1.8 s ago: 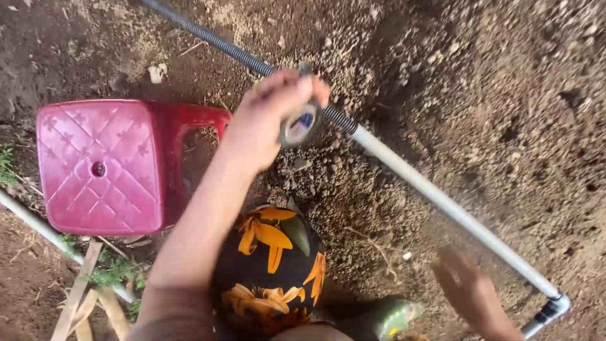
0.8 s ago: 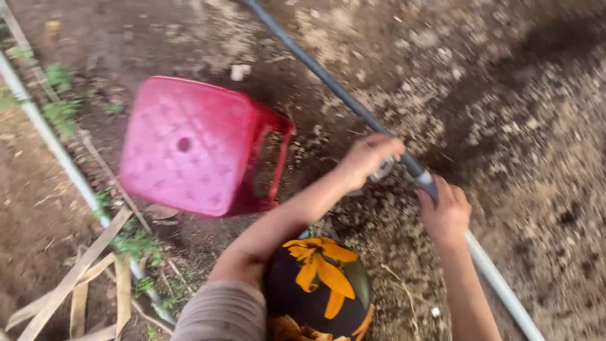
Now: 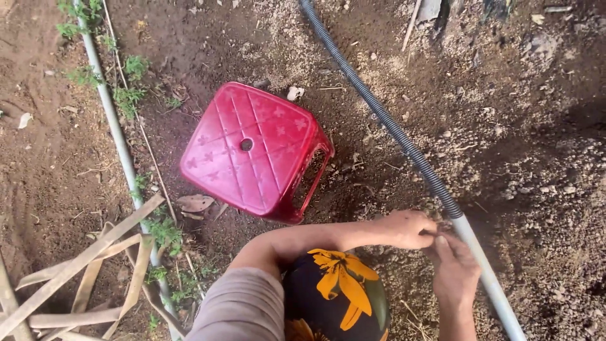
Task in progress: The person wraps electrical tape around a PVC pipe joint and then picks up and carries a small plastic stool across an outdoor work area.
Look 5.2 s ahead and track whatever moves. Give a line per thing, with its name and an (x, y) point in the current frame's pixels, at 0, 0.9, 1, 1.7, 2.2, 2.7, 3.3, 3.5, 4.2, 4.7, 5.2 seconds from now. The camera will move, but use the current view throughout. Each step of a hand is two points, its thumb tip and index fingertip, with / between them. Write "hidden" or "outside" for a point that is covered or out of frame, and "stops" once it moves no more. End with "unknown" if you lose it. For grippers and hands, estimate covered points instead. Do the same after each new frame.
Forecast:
black electrical tape roll: (431, 233) (427, 236) (426, 235) (418, 233) (414, 240) (413, 240) (426, 240) (428, 237) (409, 247) (394, 246) (397, 247)
left hand: (434, 241)/(429, 246) (430, 248)/(444, 229) (426, 248)/(445, 227) (426, 242)/(425, 243) (416, 248)/(418, 249) (414, 240)/(415, 240) (426, 242)/(430, 247) (429, 241)/(434, 246) (435, 243)/(440, 240) (420, 237)/(418, 240) (424, 238)/(421, 240)
right hand: (437, 242)/(436, 233) (471, 242)/(469, 243) (471, 244)/(470, 243) (452, 240)/(458, 227) (427, 252)/(421, 246) (421, 245)/(418, 240) (439, 245)/(437, 242) (445, 244)/(444, 241) (583, 293)/(573, 320) (452, 269)/(450, 260) (452, 267)/(454, 262)

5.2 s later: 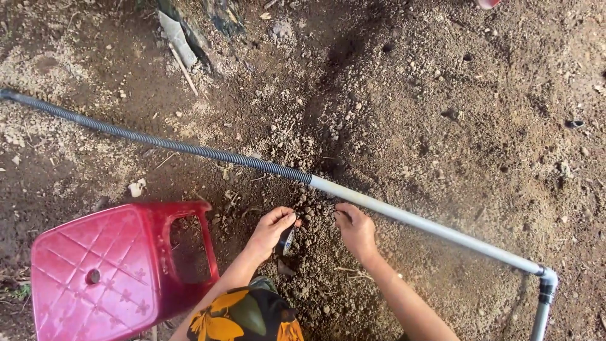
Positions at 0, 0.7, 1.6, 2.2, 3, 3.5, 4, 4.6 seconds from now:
black electrical tape roll: (286, 239) (285, 237) (299, 239) (305, 231) (322, 197) (313, 193) (314, 200) (303, 222)
left hand: (296, 217)/(298, 219) (289, 212)/(289, 212) (298, 216)/(301, 214) (301, 211)/(300, 210) (323, 186)/(322, 180) (319, 190)/(318, 183) (316, 201)/(316, 195) (308, 219)/(311, 213)
right hand: (335, 216)/(335, 211) (315, 233)/(314, 234) (296, 222)/(297, 221) (316, 205)/(310, 200) (319, 202)/(321, 174) (318, 201)/(316, 181) stops

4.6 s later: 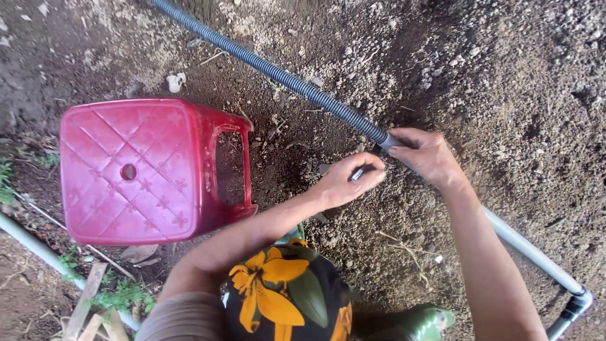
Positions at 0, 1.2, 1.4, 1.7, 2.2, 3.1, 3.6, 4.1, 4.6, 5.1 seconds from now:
black electrical tape roll: (359, 173) (415, 106) (409, 104) (402, 107) (363, 164) (358, 158) (357, 181) (405, 108) (397, 97) (360, 168)
grey PVC pipe with corrugated hose: (398, 146) (400, 153) (398, 153) (397, 156) (400, 155) (395, 157) stops
left hand: (379, 175)/(379, 168) (462, 90)/(427, 81) (449, 83)/(418, 94) (437, 80)/(417, 85) (405, 97)/(394, 101) (366, 169)/(358, 167) (359, 191)/(361, 168) (455, 90)/(443, 76) (416, 87)/(407, 85) (349, 171)/(341, 173)
right hand: (388, 155)/(392, 135) (385, 159)/(381, 148) (384, 157)/(385, 141) (381, 158)/(388, 132) (386, 172)/(383, 146) (381, 174)/(379, 149) (379, 167)/(378, 143) (380, 160)/(383, 151) (385, 160)/(383, 132) (382, 175)/(376, 145)

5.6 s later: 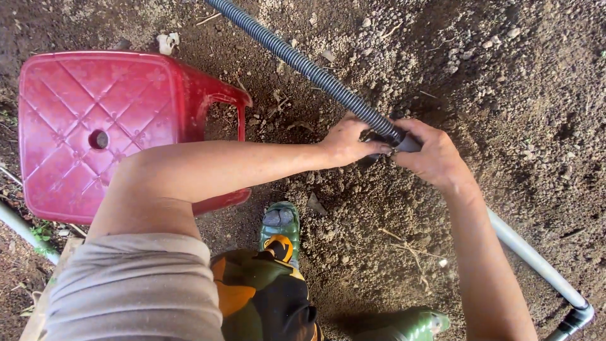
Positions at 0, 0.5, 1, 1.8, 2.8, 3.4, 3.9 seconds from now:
black electrical tape roll: (372, 150) (369, 148) (394, 135) (416, 104) (384, 115) (370, 157) (360, 169)
grey PVC pipe with corrugated hose: (412, 146) (408, 148) (415, 147) (399, 149) (401, 148) (406, 149) (402, 155)
left hand: (387, 149)/(387, 123) (385, 156)/(371, 157) (407, 149)/(391, 150) (448, 71)/(417, 124) (365, 142)/(358, 128) (366, 177)/(360, 175) (371, 181)/(349, 193)
right hand: (398, 166)/(393, 135) (393, 161)/(390, 132) (387, 152)/(392, 132) (387, 126)/(384, 124) (379, 169)/(397, 152) (388, 165)/(396, 150) (395, 163)/(407, 145)

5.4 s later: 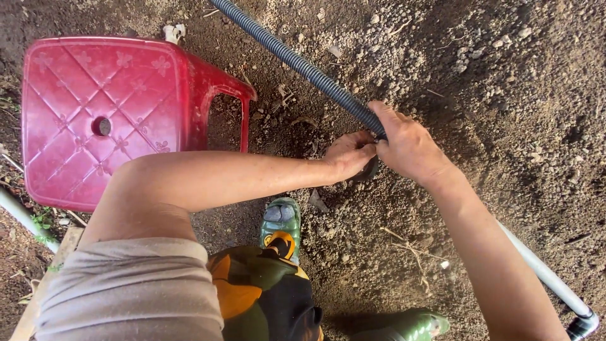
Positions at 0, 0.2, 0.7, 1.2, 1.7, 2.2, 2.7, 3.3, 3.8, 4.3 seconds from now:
black electrical tape roll: (365, 167) (363, 167) (361, 168) (353, 163) (344, 204) (333, 255) (336, 247) (333, 244) (342, 208) (360, 160)
grey PVC pipe with corrugated hose: (398, 139) (395, 139) (390, 138) (392, 142) (408, 138) (415, 143) (413, 143) (415, 147) (422, 150) (422, 150)
left hand: (383, 147)/(383, 146) (380, 146)/(380, 146) (376, 149)/(377, 151) (365, 150)/(368, 154) (380, 209)/(371, 216) (360, 241)/(359, 251) (362, 234)/(360, 246) (362, 232)/(360, 242) (371, 189)/(367, 199) (385, 140)/(380, 150)
right hand: (380, 144)/(369, 105) (381, 144)/(371, 108) (375, 144)/(369, 115) (376, 141)/(368, 118) (385, 131)/(379, 121) (382, 151)/(395, 120) (402, 129)/(403, 108) (383, 135)/(398, 116) (392, 151)/(386, 152) (391, 136)/(385, 137)

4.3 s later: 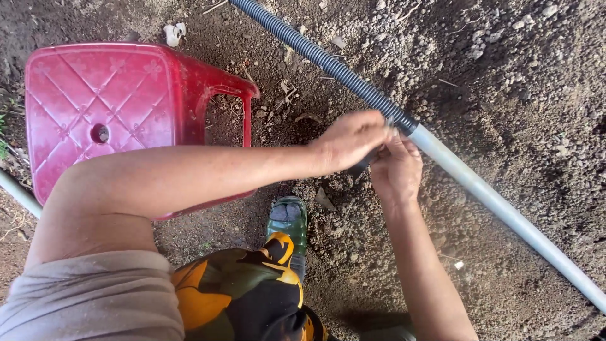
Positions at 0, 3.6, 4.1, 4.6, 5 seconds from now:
black electrical tape roll: (365, 159) hidden (576, 244) (538, 245) (515, 241)
grey PVC pipe with corrugated hose: (432, 147) (432, 147) (432, 147) (432, 147) (356, 103)
left hand: (390, 138)/(386, 148) outside (582, 233)/(587, 225) (536, 227)/(548, 229) (523, 224)/(522, 224)

